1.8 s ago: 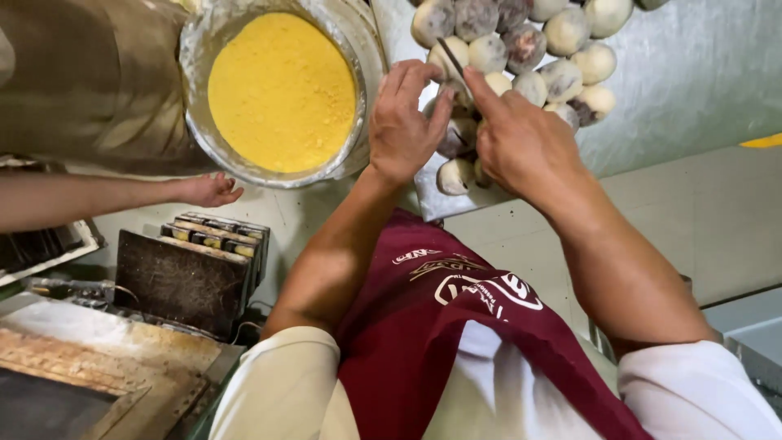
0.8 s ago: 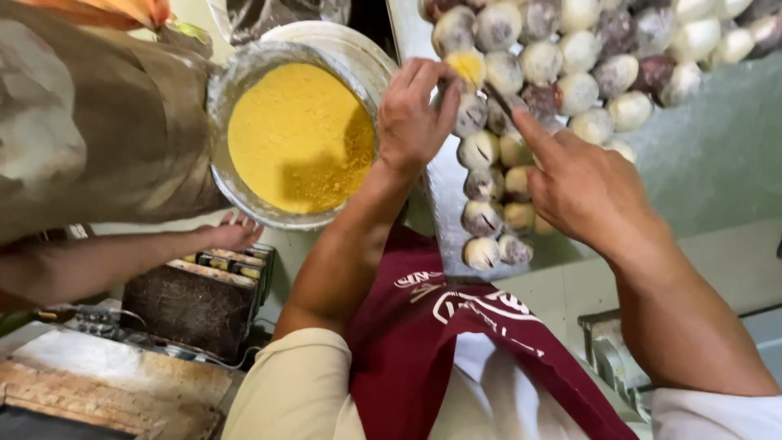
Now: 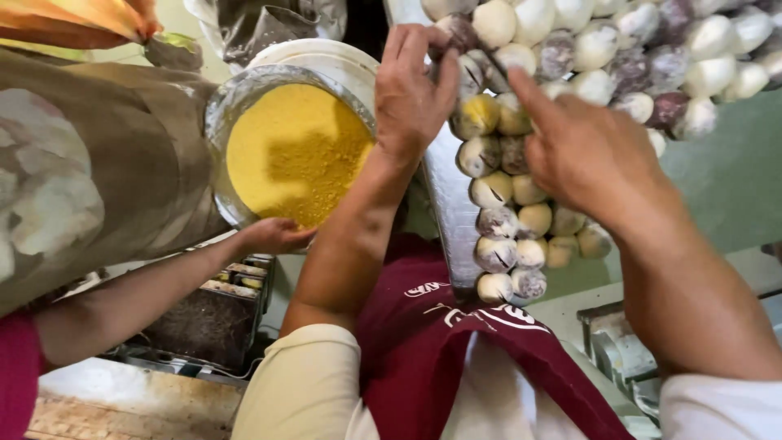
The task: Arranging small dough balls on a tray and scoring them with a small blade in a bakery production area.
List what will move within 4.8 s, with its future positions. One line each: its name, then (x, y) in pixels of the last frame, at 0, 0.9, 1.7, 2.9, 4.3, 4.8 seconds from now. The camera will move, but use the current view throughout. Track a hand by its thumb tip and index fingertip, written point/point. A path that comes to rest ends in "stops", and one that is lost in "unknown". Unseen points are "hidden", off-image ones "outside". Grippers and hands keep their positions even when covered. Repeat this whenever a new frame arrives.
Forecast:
small knife with green handle: (501, 71) (677, 185) (569, 302) (580, 213) (524, 52) (550, 28)
right hand: (533, 136)/(516, 70) (654, 221)/(676, 148) (599, 341)/(576, 300) (610, 262)/(584, 208) (572, 113)/(534, 52) (605, 86)/(557, 20)

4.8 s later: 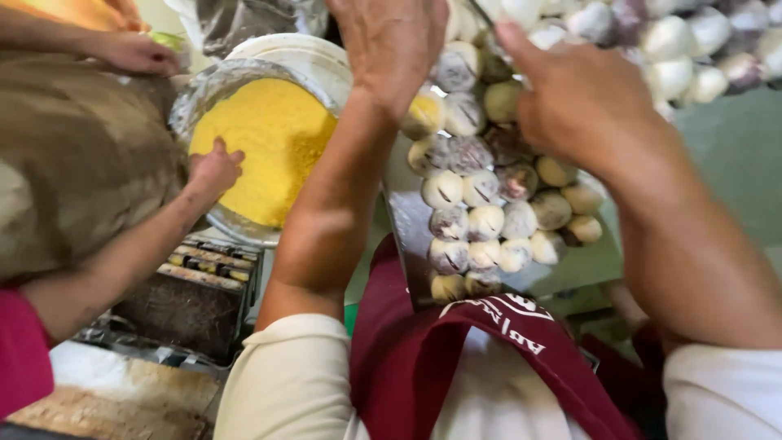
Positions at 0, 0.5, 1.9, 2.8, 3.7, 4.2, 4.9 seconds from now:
small knife with green handle: (487, 21) (596, 38) (580, 251) (547, 112) (528, 47) (574, 113) (630, 192)
right hand: (542, 82)/(499, 12) (608, 70)/(586, 12) (613, 290)/(580, 240) (589, 170)/(558, 114) (583, 96)/(540, 36) (605, 3)/outside (660, 234)/(643, 185)

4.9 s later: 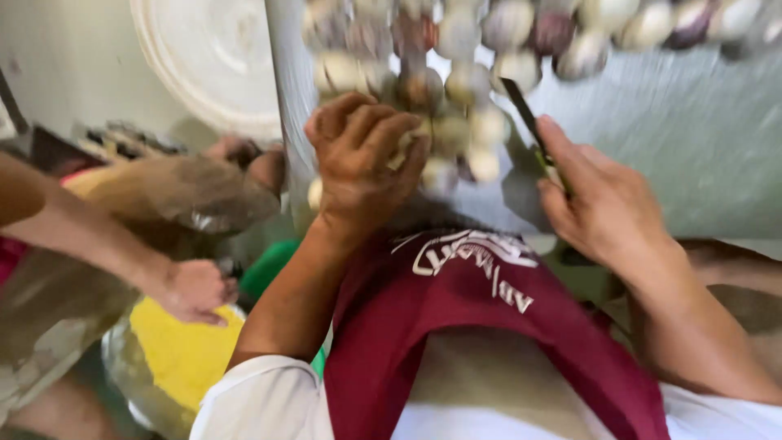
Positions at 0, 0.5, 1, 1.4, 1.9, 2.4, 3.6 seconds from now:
small knife with green handle: (533, 126) (499, 184) (477, 198) (494, 171) (540, 142) (539, 175) (516, 72)
left hand: (428, 126)/(416, 123) (473, 195)/(473, 196) (438, 195)/(435, 202) (449, 150)/(446, 151) (460, 126)/(458, 124) (487, 182)/(482, 182) (462, 46)/(457, 40)
right hand: (551, 183)/(546, 118) (531, 230)/(511, 180) (520, 245)/(491, 196) (541, 221)/(507, 164) (578, 207)/(548, 147) (573, 226)/(547, 174) (570, 124)/(527, 59)

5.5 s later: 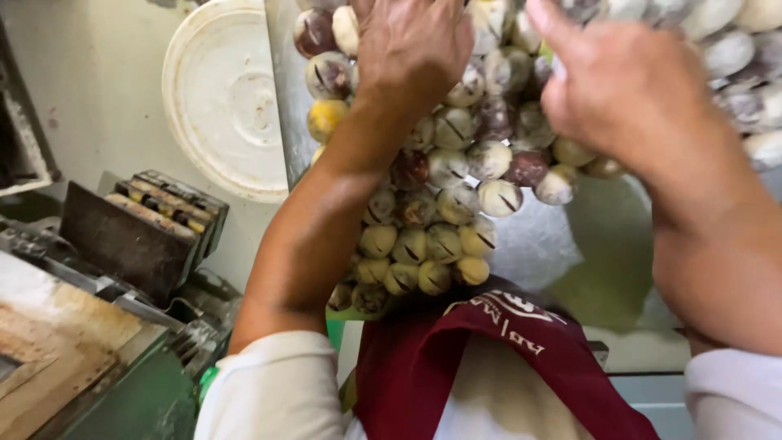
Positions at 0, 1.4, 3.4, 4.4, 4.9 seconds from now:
small knife with green handle: hidden (514, 179) (625, 64) (537, 177) (575, 225)
left hand: (457, 9)/(460, 12) (477, 206)/(478, 186) (502, 54)/(522, 12) (507, 193)/(533, 176) (520, 235)/(537, 205)
right hand: (571, 72)/(540, 2) (564, 245)/(529, 173) (644, 130)/(635, 58) (578, 246)/(554, 182) (605, 286)/(588, 226)

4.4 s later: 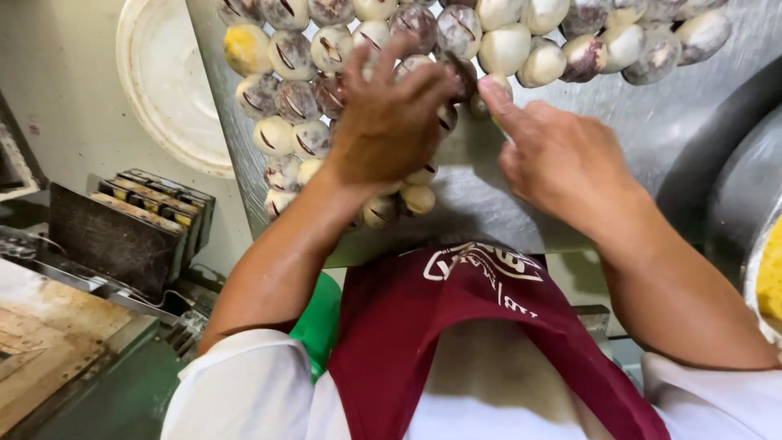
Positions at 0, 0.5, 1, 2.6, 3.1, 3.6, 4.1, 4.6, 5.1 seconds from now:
small knife with green handle: (470, 81) (520, 134) (544, 57) hidden hidden (535, 87) (651, 229) (610, 285) (641, 290)
left hand: (438, 99)/(459, 73) (465, 152)/(481, 119) (483, 92)/(497, 47) outside outside (459, 122)/(463, 87) (774, 377)/outside outside outside
right hand: (519, 151)/(490, 86) (554, 194)/(534, 135) (567, 137)/(552, 64) outside outside (540, 159)/(556, 82) (737, 293)/outside outside outside

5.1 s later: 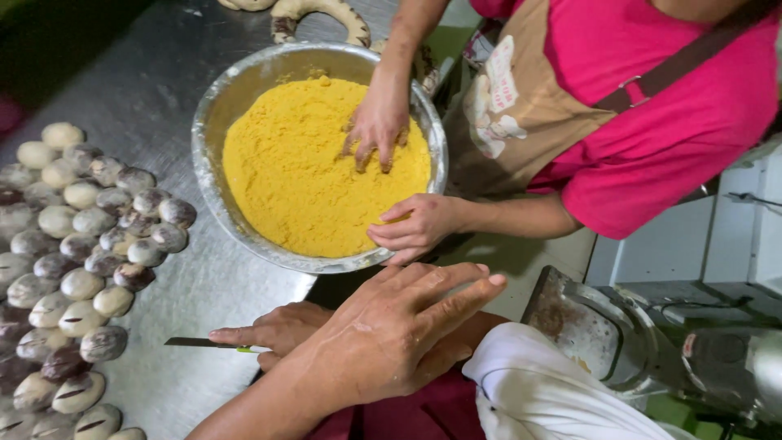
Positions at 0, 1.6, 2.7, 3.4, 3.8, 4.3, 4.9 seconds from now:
small knife with green handle: (217, 343) (182, 285) (134, 290) (97, 282) (48, 264) (33, 245) outside
left hand: (480, 333)/(499, 283) (265, 186)/(266, 177) (99, 362)/(71, 344) (123, 315)/(89, 289) (95, 292)/(64, 270) (59, 267)/(36, 241) outside
right hand: (462, 209)/(454, 159) (221, 302)/(184, 273) (188, 301)/(131, 282) (154, 287)/(99, 276) (116, 272)/(67, 258) (92, 256)/(49, 232) (35, 246)/outside

